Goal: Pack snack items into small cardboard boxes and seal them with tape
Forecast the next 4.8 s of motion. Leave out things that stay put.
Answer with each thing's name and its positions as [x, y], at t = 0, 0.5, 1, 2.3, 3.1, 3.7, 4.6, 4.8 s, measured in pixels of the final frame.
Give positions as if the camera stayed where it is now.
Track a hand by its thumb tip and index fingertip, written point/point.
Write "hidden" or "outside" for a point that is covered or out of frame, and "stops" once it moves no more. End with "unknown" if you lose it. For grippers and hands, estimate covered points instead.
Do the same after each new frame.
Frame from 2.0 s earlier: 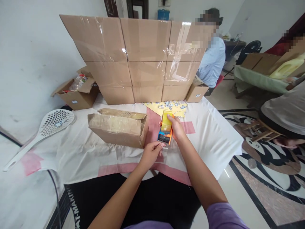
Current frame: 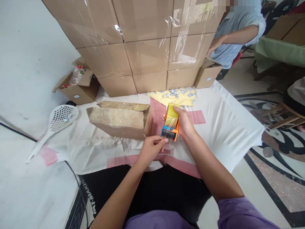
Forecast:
orange and blue tape dispenser with yellow roll: [171, 123] [172, 122] [178, 119] [186, 118] stops
left hand: [169, 139]/[168, 145] [171, 140]/[169, 144] [171, 139]/[170, 141] [115, 134]/[116, 124] [121, 112]/[128, 112] [127, 121]/[132, 119] [131, 122]/[131, 110] [135, 124]/[137, 118]
right hand: [172, 105]/[170, 109] [173, 105]/[171, 109] [184, 98]/[176, 106] [117, 137]/[119, 146] [131, 110]/[139, 115] [133, 108]/[139, 113] [133, 109]/[144, 114] [141, 111]/[146, 114]

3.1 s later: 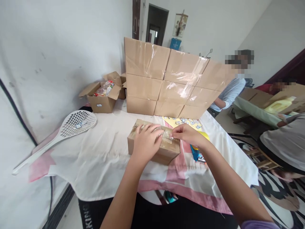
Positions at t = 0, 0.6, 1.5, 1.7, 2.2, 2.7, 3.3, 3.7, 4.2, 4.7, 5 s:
small cardboard box with taped flaps: [154, 142] [154, 139] [155, 141] [156, 140] [156, 141] [155, 140] [155, 138] [155, 138] stops
small blue and white sticker: hidden hidden hidden hidden hidden hidden hidden [195, 122] [203, 122] [180, 147] [176, 149]
left hand: [160, 135]/[164, 136] [168, 145]/[169, 144] [169, 147]/[171, 136] [171, 148]/[172, 143] [172, 149]/[172, 146] [170, 150]/[172, 146] [171, 148]/[173, 143] [171, 148]/[173, 143] [168, 148]/[172, 143] [162, 148]/[168, 143] [162, 148]/[167, 144]
right hand: [170, 136]/[175, 141] [171, 133]/[175, 139] [175, 136]/[180, 141] [174, 137]/[177, 140] [180, 129]/[187, 112] [196, 124]/[194, 123] [193, 125]/[191, 123] [194, 122]/[194, 122] [202, 123]/[202, 123] [182, 145]/[180, 147] [177, 149]/[176, 149]

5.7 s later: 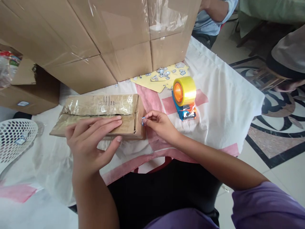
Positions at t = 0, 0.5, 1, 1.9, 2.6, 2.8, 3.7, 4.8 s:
small cardboard box with taped flaps: [101, 117] [104, 114] [110, 112] [110, 113] [108, 114] [107, 114] [108, 112] [110, 114]
small blue and white sticker: [143, 120] [142, 117] [141, 115] [141, 114] [140, 114] [141, 119] [140, 115] [139, 114]
left hand: [120, 133]/[121, 123] [122, 133]/[122, 120] [123, 132]/[123, 118] [121, 133]/[123, 118] [119, 130]/[120, 118] [118, 130]/[120, 118] [146, 124]/[132, 114] [143, 118]/[132, 114]
right hand: [142, 120]/[145, 121] [143, 121]/[140, 116] [140, 138]/[138, 117] [138, 140]/[138, 114] [138, 138]/[141, 110] [139, 141]/[140, 114] [142, 134]/[138, 112] [141, 133]/[137, 112]

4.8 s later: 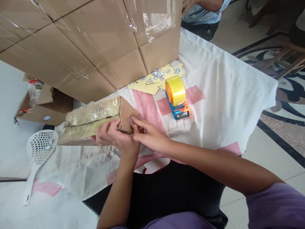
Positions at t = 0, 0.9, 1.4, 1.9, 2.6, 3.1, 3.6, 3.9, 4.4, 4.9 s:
small cardboard box with taped flaps: [99, 122] [98, 123] [97, 124] [98, 123] [95, 124] [92, 124] [158, 76] [212, 36] [217, 46] [196, 28]
small blue and white sticker: [131, 119] [130, 119] [128, 120] [129, 120] [129, 119] [129, 122] [184, 80] [244, 34] hidden hidden
left hand: [133, 122]/[120, 120] [132, 123]/[119, 121] [132, 123]/[117, 119] [132, 123]/[117, 121] [131, 126]/[117, 121] [111, 140]/[108, 131] [99, 131]/[95, 129] [101, 129]/[98, 127] [100, 129]/[98, 128] [104, 130]/[108, 131]
right hand: [132, 137]/[129, 117] [131, 126]/[125, 120] [131, 122]/[125, 126] [130, 122]/[131, 132] [136, 122]/[131, 107] [128, 142]/[131, 98] unknown

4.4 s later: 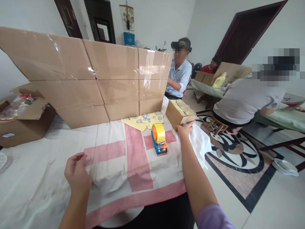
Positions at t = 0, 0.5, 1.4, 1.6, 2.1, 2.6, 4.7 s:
small cardboard box with taped flaps: [180, 114] [171, 101] stops
small cardboard box containing snack packets: [20, 118] [20, 118] [11, 115] [16, 120] [83, 174] [94, 173] [93, 163]
left hand: [85, 156]/[83, 155] [88, 158]/[90, 160] [36, 117]/[24, 121] [15, 121]/[16, 123] outside/[23, 210] [38, 197]/[48, 180] [120, 162]/[123, 151]
right hand: [176, 126]/[196, 122] [166, 112]/[182, 108] [177, 166]/[178, 162] [180, 168]/[180, 164] [135, 156]/[129, 147] [119, 140]/[122, 122] [158, 124]/[155, 129]

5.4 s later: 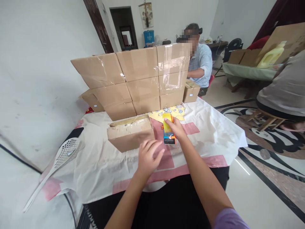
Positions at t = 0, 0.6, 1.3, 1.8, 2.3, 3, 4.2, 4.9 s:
orange and blue tape dispenser with yellow roll: [168, 128] [167, 127] [173, 130] [168, 133] [165, 132] [162, 134] [166, 136] [170, 135]
left hand: [160, 146]/[161, 140] [166, 141]/[167, 140] [173, 153]/[170, 151] [166, 150]/[163, 150] [161, 152]/[159, 152] [154, 152]/[154, 151] [159, 152]/[156, 157] [163, 154]/[164, 162]
right hand: [164, 118]/[165, 121] [170, 117]/[170, 126] [179, 115]/[177, 121] [171, 115]/[167, 122] [161, 125]/[160, 122] [161, 130]/[159, 128] [168, 125]/[166, 128] [175, 121]/[170, 126]

